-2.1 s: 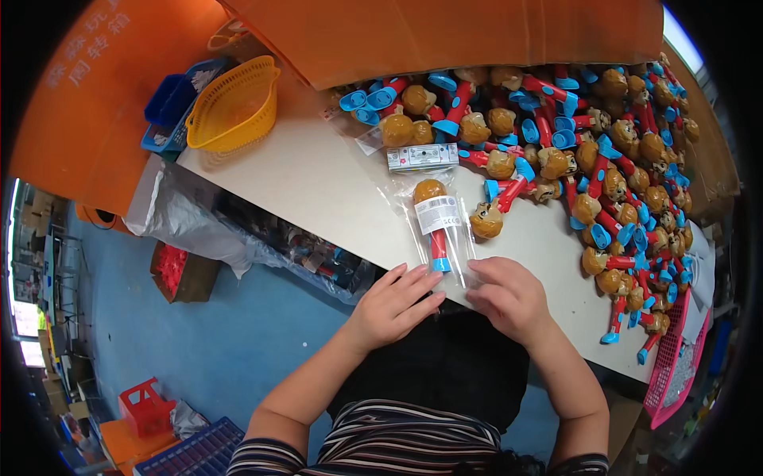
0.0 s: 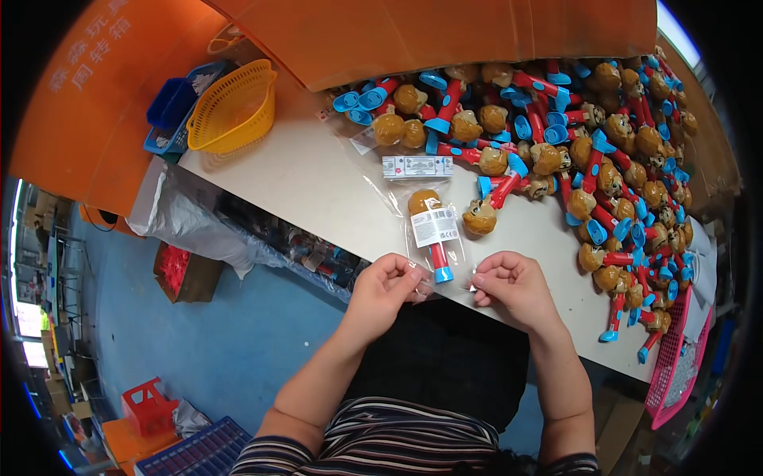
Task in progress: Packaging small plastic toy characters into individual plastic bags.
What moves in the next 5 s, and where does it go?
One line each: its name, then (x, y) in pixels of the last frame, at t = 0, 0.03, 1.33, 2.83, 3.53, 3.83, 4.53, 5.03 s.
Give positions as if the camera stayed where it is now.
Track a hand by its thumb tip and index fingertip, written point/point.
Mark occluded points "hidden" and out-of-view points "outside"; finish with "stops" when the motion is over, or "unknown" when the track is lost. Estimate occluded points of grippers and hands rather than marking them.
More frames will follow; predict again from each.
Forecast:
bagged monkey toy: (430, 228) (431, 228) (428, 277) hidden hidden hidden hidden hidden
clear plastic bag with label: (377, 170) (377, 170) (377, 170) (399, 167) (385, 187) (388, 196) (401, 217) (428, 225)
left hand: (417, 270)/(419, 263) (418, 272)/(415, 261) (423, 309)/(416, 284) (394, 189)/(390, 178) (402, 235)/(399, 221) (417, 252)/(417, 242) (425, 264)/(428, 253) (432, 270)/(432, 266)
right hand: (477, 277)/(476, 271) (477, 276)/(476, 271) (458, 311)/(453, 294) (475, 284)/(472, 281) (421, 221)/(414, 231) (432, 239)/(430, 254) (449, 253)/(443, 253) (516, 211)/(508, 188)

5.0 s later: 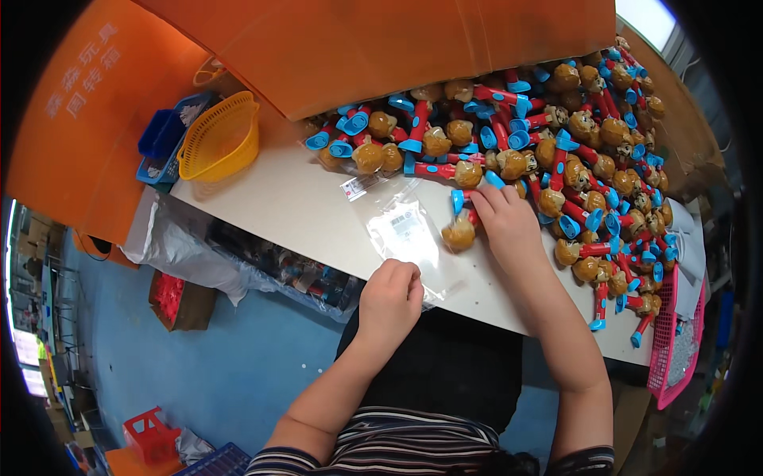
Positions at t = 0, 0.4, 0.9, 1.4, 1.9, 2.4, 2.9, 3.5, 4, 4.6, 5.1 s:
clear plastic bag with label: (399, 233) (410, 223) (415, 225) (425, 228) (432, 252) (426, 254) (415, 248) (394, 254) (413, 237) (412, 245) (405, 247)
red and blue monkey toy: (472, 217) (475, 286) (473, 289) (477, 286) (482, 313) (481, 308) (468, 292) (453, 296) (442, 274) (419, 248) (409, 249)
left hand: (414, 279)/(413, 275) (432, 275)/(432, 268) (438, 266)/(432, 267) (452, 275)/(448, 272) (473, 298)/(471, 289) (471, 307)/(472, 298) (456, 291)/(452, 284) (447, 284)/(441, 279) (451, 298)/(448, 294) (449, 305)/(449, 299) (448, 317)/(438, 309)
right hand: (490, 216)/(480, 195) (486, 297)/(486, 279) (485, 304)/(492, 287) (476, 304)/(486, 289) (474, 327)/(487, 308) (472, 319)/(484, 300) (475, 320)/(485, 293) (464, 323)/(477, 299) (453, 312)/(466, 299) (452, 288)/(465, 257) (473, 286)/(466, 281)

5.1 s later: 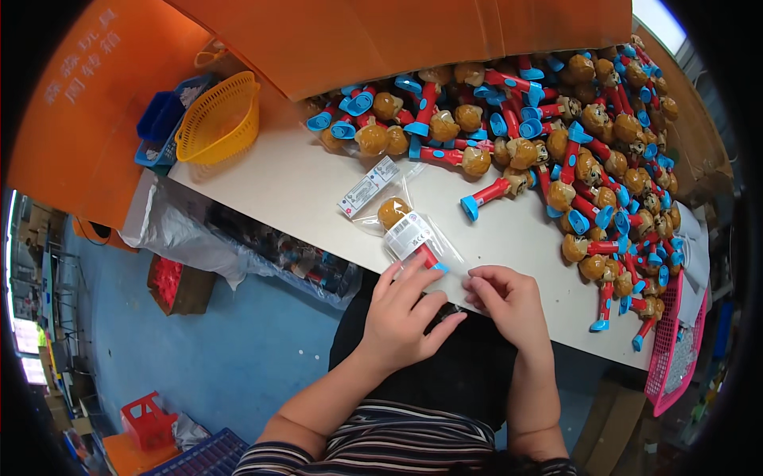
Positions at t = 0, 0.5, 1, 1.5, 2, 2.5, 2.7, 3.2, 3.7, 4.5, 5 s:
clear plastic bag with label: (408, 236) (403, 238) (405, 236) (402, 233) (402, 232) (403, 231) (406, 230) (418, 224) stops
left hand: (449, 311)/(439, 302) (468, 299)/(467, 288) (466, 300)/(465, 292) (462, 303)/(460, 296) (459, 301)/(458, 293) (462, 300)/(461, 291) (463, 301)/(461, 293) (458, 314)/(456, 306) (456, 304)/(453, 295) (185, 151)/(191, 146) (242, 133)/(231, 118)
right hand: (476, 279)/(470, 274) (480, 282)/(463, 275) (464, 270)/(450, 277) (467, 287)/(460, 278) (471, 276)/(464, 271) (469, 284)/(463, 274) (469, 283)/(468, 273) (470, 275)/(475, 272) (461, 287)/(472, 281) (462, 281)/(491, 283) (469, 289)/(487, 290)

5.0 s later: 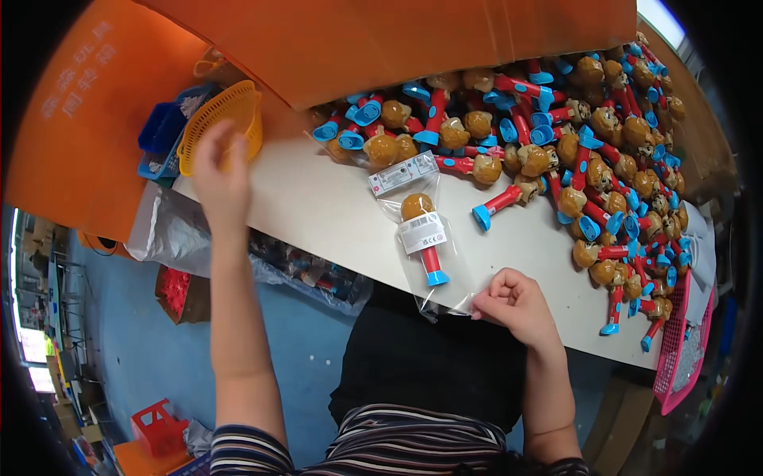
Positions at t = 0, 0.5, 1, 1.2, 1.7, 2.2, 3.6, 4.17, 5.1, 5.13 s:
left hand: (244, 144)/(232, 128) (435, 312)/(438, 281) (452, 308)/(445, 280) (437, 302)/(441, 284) (421, 307)/(425, 299) (418, 312)/(424, 305) (413, 310)/(415, 303) (420, 315)/(417, 301) (410, 317)/(418, 303) (409, 317)/(418, 304)
right hand: (482, 297)/(499, 298) (477, 288)/(466, 275) (472, 299)/(469, 286) (471, 299)/(469, 288) (471, 306)/(465, 296) (470, 304)/(463, 295) (469, 314)/(456, 297) (435, 281)/(421, 260) (481, 312)/(466, 301) (476, 314)/(460, 303)

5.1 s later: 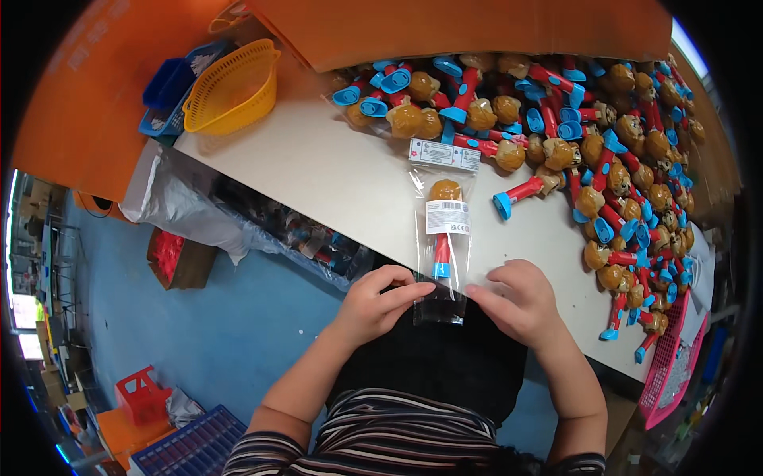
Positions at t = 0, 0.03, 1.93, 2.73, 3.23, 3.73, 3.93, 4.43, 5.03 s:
clear plastic bag with label: (445, 228) (446, 229) (441, 224) (444, 226) (432, 270) (315, 289) (298, 250) hidden hidden
red and blue monkey toy: (444, 228) (444, 229) (442, 231) (444, 233) (431, 281) (321, 301) (304, 260) hidden hidden
left hand: (417, 299)/(428, 285) (416, 298)/(428, 286) (414, 295)/(416, 293) (411, 279)/(404, 269) (418, 283)/(418, 270) (316, 306)/(326, 288) (297, 265)/(301, 258) (387, 198)/(378, 171) (419, 161)/(412, 152)
right hand: (491, 301)/(479, 288) (486, 303)/(473, 290) (476, 288)/(483, 291) (467, 274)/(462, 282) (449, 318)/(446, 327) (506, 302)/(499, 306) (516, 288)/(510, 290) (507, 283)/(508, 286) (507, 278)/(506, 279)

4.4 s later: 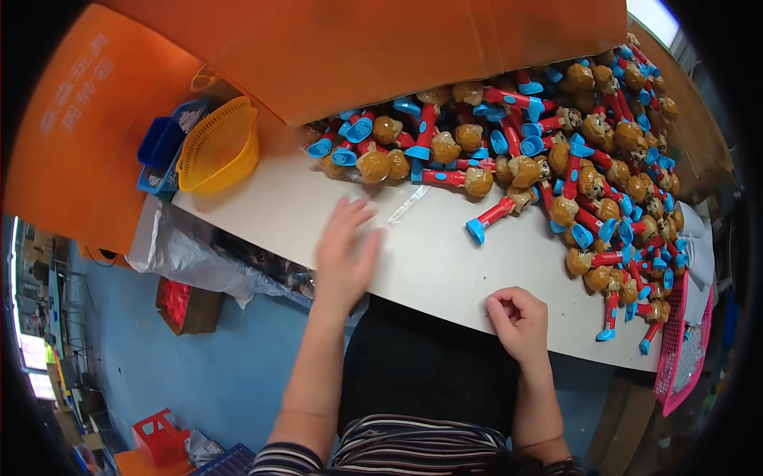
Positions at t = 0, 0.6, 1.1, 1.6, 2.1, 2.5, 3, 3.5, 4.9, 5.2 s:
clear plastic bag with label: (393, 195) (384, 186) (380, 239) (396, 249) (397, 257) (405, 254) (396, 253) (412, 247) (420, 259) (414, 254)
red and blue monkey toy: (502, 209) (502, 209) (502, 209) (502, 209) (504, 225) (517, 233) (490, 308) (491, 300) (468, 296) (454, 291)
left hand: (365, 240)/(353, 215) (391, 199)/(384, 192) (404, 297)/(400, 285) (429, 293)/(422, 279) (438, 301)/(438, 295) (446, 294)/(447, 287) (442, 285)/(441, 281) (455, 282)/(454, 275) (479, 303)/(478, 296) (467, 299)/(467, 292)
right hand: (490, 302)/(491, 305) (488, 297)/(488, 299) (431, 263)/(424, 268) (446, 274)/(453, 294) (501, 244)/(494, 236) (517, 257)/(525, 241) (510, 320)/(508, 311) (506, 317)/(507, 306) (478, 327)/(495, 299) (483, 326)/(490, 307)

